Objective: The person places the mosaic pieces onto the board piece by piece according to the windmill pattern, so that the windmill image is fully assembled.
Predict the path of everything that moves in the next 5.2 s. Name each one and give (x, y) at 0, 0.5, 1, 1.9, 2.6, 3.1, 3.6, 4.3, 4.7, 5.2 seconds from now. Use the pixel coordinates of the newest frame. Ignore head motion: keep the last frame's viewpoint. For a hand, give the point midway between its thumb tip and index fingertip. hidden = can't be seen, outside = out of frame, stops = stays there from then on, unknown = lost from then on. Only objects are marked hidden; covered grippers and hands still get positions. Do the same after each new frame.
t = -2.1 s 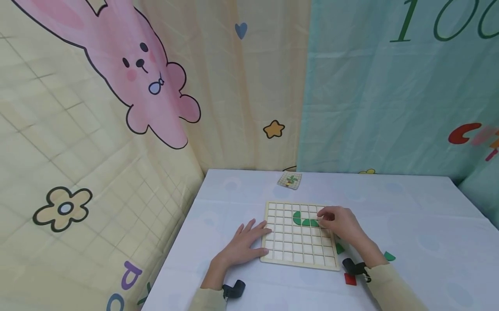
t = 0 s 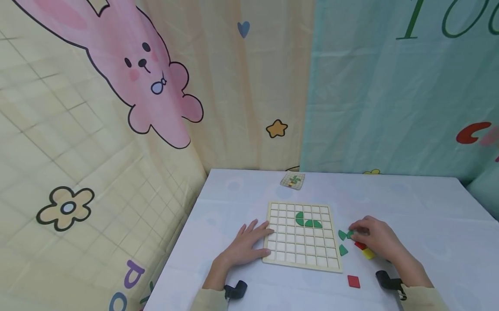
green quarter-circle mosaic piece: (350, 234) (352, 233) (352, 234) (355, 229) (352, 225) (345, 221) (335, 223) (327, 221) (324, 220) (318, 223)
right hand: (350, 236) (352, 236) (353, 235) (353, 230) (348, 228) (341, 225) (334, 223) (327, 221) (324, 221) (318, 223)

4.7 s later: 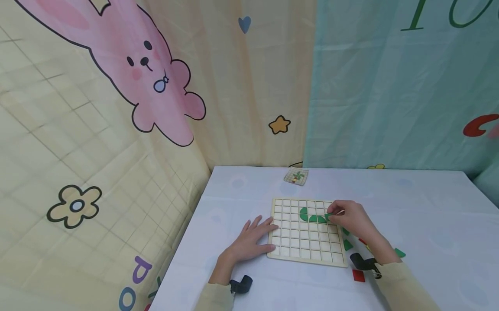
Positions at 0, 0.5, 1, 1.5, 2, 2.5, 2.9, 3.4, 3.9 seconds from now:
green quarter-circle mosaic piece: (327, 216) (322, 218) (313, 220) (305, 224) stops
right hand: (328, 217) (322, 218) (313, 221) (305, 223) (303, 225) (303, 224) (313, 222) (327, 219) (340, 221)

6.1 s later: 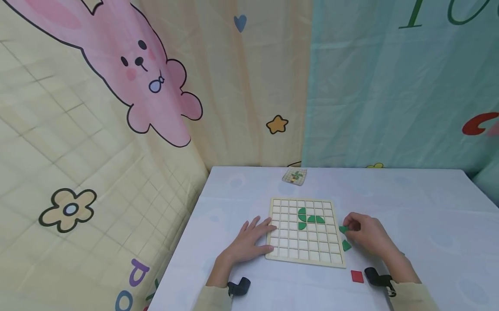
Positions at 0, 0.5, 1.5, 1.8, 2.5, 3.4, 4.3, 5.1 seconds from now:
green quarter-circle mosaic piece: (343, 229) (342, 228) (328, 221) (322, 220) (312, 218) (298, 221) (293, 225) (293, 225)
right hand: (345, 232) (344, 232) (330, 223) (324, 222) (313, 220) (299, 223) (292, 224) (295, 225)

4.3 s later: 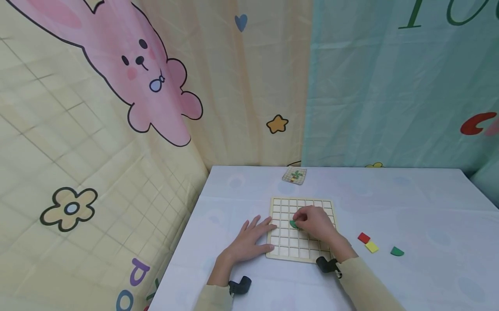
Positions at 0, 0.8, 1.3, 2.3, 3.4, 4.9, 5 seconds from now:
right hand: (293, 223) (296, 224) (310, 219) (338, 234) (346, 244) stops

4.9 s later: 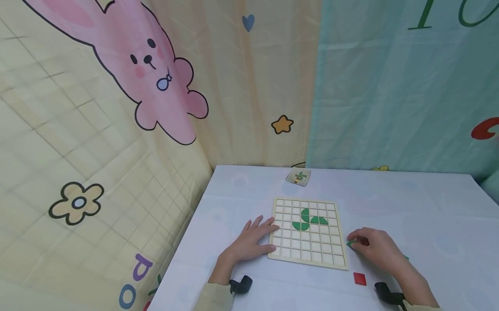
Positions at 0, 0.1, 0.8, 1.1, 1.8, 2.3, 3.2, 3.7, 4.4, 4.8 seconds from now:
green quarter-circle mosaic piece: (350, 244) (350, 242) (350, 240) (348, 237) (342, 233) (333, 228) (319, 226) (314, 227) stops
right hand: (349, 246) (348, 246) (348, 240) (347, 238) (342, 232) (333, 229) (320, 226) (316, 226) stops

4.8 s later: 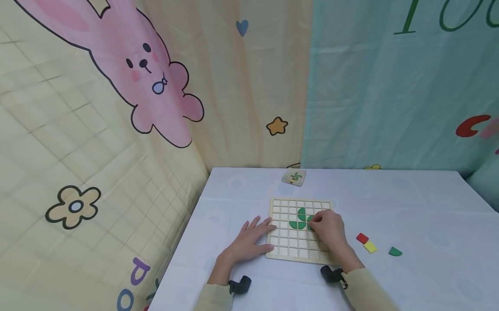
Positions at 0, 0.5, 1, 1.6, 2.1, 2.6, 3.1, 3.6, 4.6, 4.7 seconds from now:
right hand: (309, 225) (315, 221) (331, 218) (348, 221) (366, 230) (381, 241) (391, 250) (393, 252) (391, 249) (390, 248)

